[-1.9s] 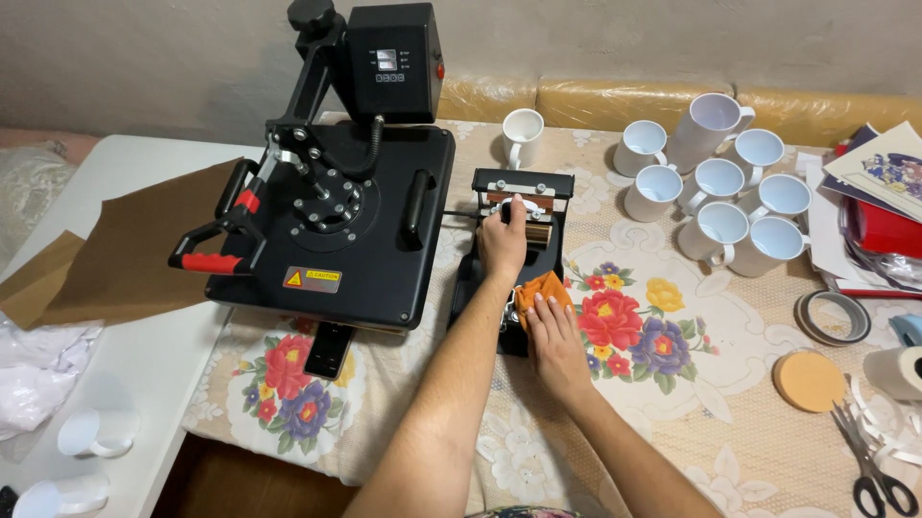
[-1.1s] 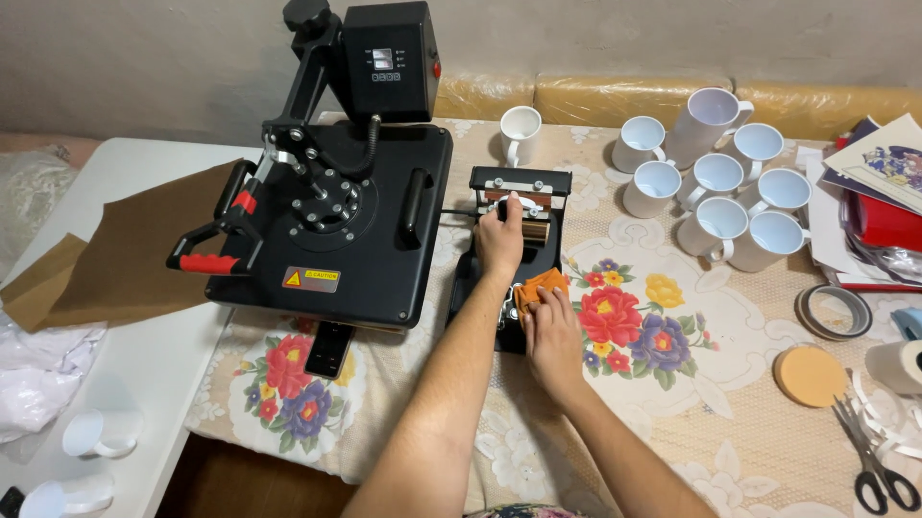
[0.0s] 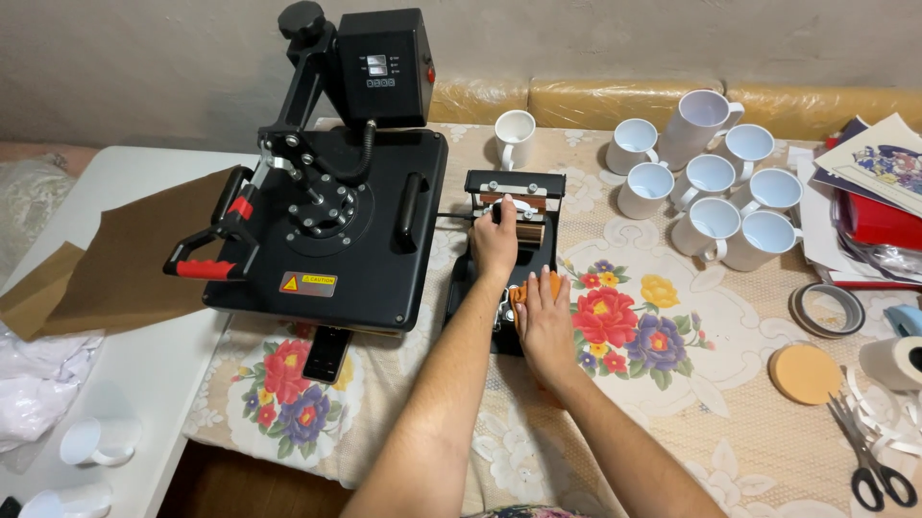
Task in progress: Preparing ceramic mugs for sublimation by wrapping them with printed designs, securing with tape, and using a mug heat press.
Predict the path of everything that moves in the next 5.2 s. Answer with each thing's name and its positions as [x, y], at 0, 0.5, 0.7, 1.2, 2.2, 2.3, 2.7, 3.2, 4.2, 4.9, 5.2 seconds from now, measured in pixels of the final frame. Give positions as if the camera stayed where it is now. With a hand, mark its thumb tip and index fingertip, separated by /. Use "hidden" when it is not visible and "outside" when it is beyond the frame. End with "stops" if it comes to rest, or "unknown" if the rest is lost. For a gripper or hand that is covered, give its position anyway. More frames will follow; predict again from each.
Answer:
orange cloth: [536, 299] [535, 335] [536, 337] [536, 340] [538, 338] [539, 338] [539, 340] [538, 340] [559, 331] [675, 312] [675, 324]
right hand: [519, 304]/[529, 278] [519, 291]/[552, 260] [541, 287]/[563, 263] [530, 285]/[560, 263] [526, 283]/[560, 265] [532, 282]/[560, 264] [538, 283]/[561, 264] [534, 283]/[559, 263] [561, 330]/[558, 317] [662, 292]/[651, 288] [700, 299]/[685, 287]

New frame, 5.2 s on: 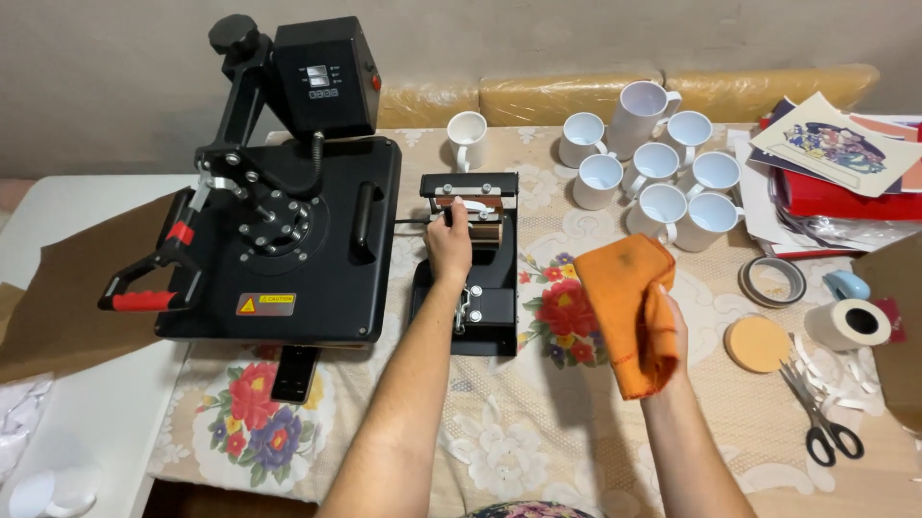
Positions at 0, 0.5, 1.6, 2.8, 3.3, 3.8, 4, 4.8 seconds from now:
orange cloth: [631, 309] [605, 345] [604, 305] [644, 320] [620, 334] [671, 335] [618, 364] [610, 376]
right hand: [652, 283]/[637, 272] [594, 342]/[604, 331] [659, 291]/[666, 285] [680, 341]/[661, 310] [676, 299]/[674, 297] [613, 361]/[621, 336] [558, 399]/[577, 383] [578, 384]/[563, 360]

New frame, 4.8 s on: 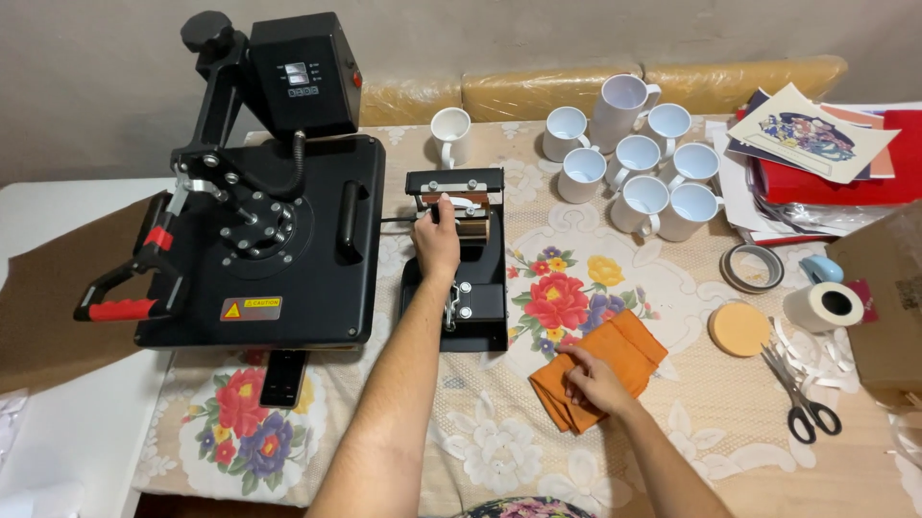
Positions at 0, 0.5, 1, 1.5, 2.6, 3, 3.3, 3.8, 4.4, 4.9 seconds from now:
orange cloth: [602, 367] [605, 366] [603, 367] [603, 362] [607, 367] [607, 366] [607, 367] [609, 365] [605, 336] [593, 312]
right hand: [571, 376]/[556, 353] [563, 380]/[566, 370] [564, 379]/[559, 367] [559, 378]/[556, 369] [563, 379]/[566, 372] [560, 383]/[565, 374] [562, 383]/[565, 375] [578, 377]/[578, 365] [613, 335]/[615, 336] [587, 309]/[573, 294]

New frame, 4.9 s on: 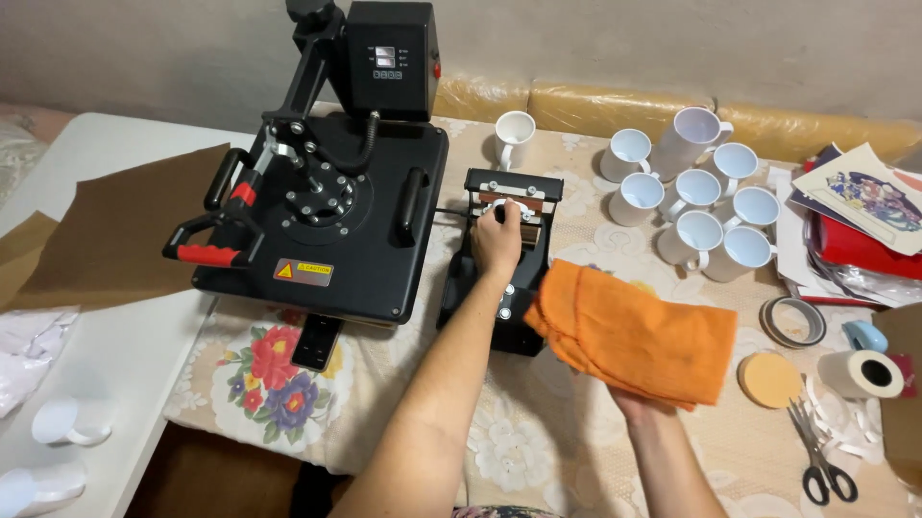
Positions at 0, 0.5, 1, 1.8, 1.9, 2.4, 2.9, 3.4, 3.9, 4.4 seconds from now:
orange cloth: [634, 337] [518, 329] [511, 322] [636, 258] [621, 240] [513, 211] [513, 211] [544, 214] [633, 263] [674, 372]
white ceramic mug: [521, 216] [521, 216] [521, 216] [521, 216] [521, 216] hidden hidden hidden [598, 259] [654, 341]
black-handled mug press lever: [500, 216] [498, 215] [498, 217] [480, 301] [472, 343] [465, 400] [475, 394] [477, 394] [477, 395] [475, 408]
glossy brown Teflon sheet: [529, 235] [529, 235] [529, 235] [529, 235] [529, 235] hidden hidden hidden [584, 261] [634, 346]
left hand: [510, 199]/[513, 224] [513, 199]/[517, 224] [509, 200]/[511, 223] [495, 300]/[501, 307] [488, 345]/[498, 345] [477, 443]/[493, 415] [485, 442]/[496, 413] [491, 433]/[499, 408] [484, 430]/[493, 409] [548, 460]/[552, 441]
right hand: [629, 332]/[616, 316] [527, 321]/[514, 314] [512, 303]/[495, 294] [671, 249]/[655, 233] [651, 222]/[647, 210] [505, 212]/[505, 196] [513, 222]/[523, 208] [540, 223]/[543, 201] [632, 272]/[634, 246] [680, 374]/[684, 359]

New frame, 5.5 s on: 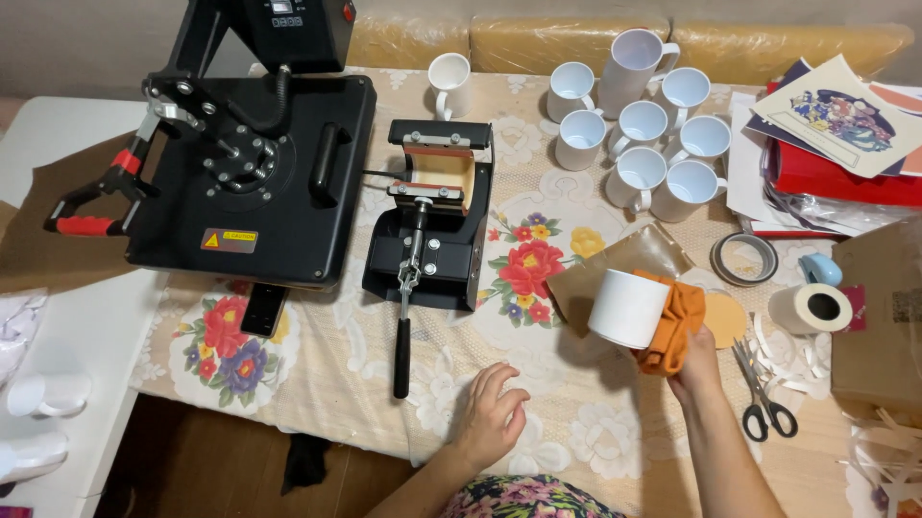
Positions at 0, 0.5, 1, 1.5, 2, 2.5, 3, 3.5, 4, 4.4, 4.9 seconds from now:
orange cloth: [673, 325] [550, 367] [21, 472] outside outside outside outside [371, 247] [504, 218] stops
white ceramic mug: [628, 309] [525, 324] [240, 376] [89, 361] [103, 334] [96, 334] stops
curled cream paper liner: [438, 173] [438, 173] [438, 173] [438, 173] [438, 173] [438, 173] [438, 173] [438, 173] [438, 173] [460, 160] [459, 165]
left hand: [517, 403]/[524, 400] [480, 404]/[482, 378] [305, 441]/[332, 396] [188, 396]/[190, 389] [186, 369]/[198, 362] [186, 371]/[194, 366] unknown
right hand: [666, 310]/[659, 311] [599, 298]/[565, 305] [307, 403]/[326, 386] [156, 392]/[156, 370] [156, 359]/[154, 342] [163, 351]/[163, 336] [247, 393]/[254, 369] [505, 294]/[496, 279] [555, 209]/[558, 210] [506, 167]/[509, 169] [499, 163]/[502, 166]

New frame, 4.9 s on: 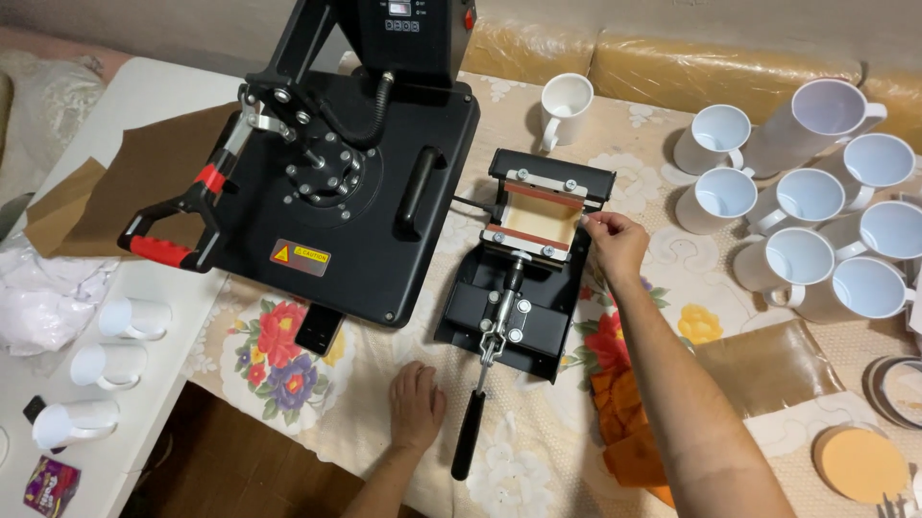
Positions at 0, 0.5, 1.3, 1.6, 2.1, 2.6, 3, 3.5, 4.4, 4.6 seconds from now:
orange cloth: [625, 429] [625, 429] [625, 429] [625, 429] [707, 471] outside outside outside outside outside
glossy brown Teflon sheet: [764, 368] [764, 368] [764, 368] [764, 368] [764, 368] [764, 368] [764, 368] [764, 368] [764, 368] outside
curled cream paper liner: [539, 219] [542, 220] [556, 227] [690, 304] [748, 368] [748, 368] [748, 368] [748, 368] [734, 372] [734, 380]
left hand: [438, 391]/[433, 372] [439, 391]/[434, 372] [439, 390]/[435, 373] [436, 392]/[435, 374] [433, 392]/[432, 371] [592, 482]/[605, 433] outside [615, 517]/[623, 501] [637, 421]/[628, 419] [673, 378]/[653, 383]
right hand: [585, 218]/[586, 221] [581, 218]/[581, 220] [609, 230]/[604, 229] [754, 331]/[761, 331] [632, 455]/[670, 432] [685, 508]/[652, 459] outside [795, 504]/[797, 477] [810, 390]/[815, 389] [809, 399]/[813, 399]

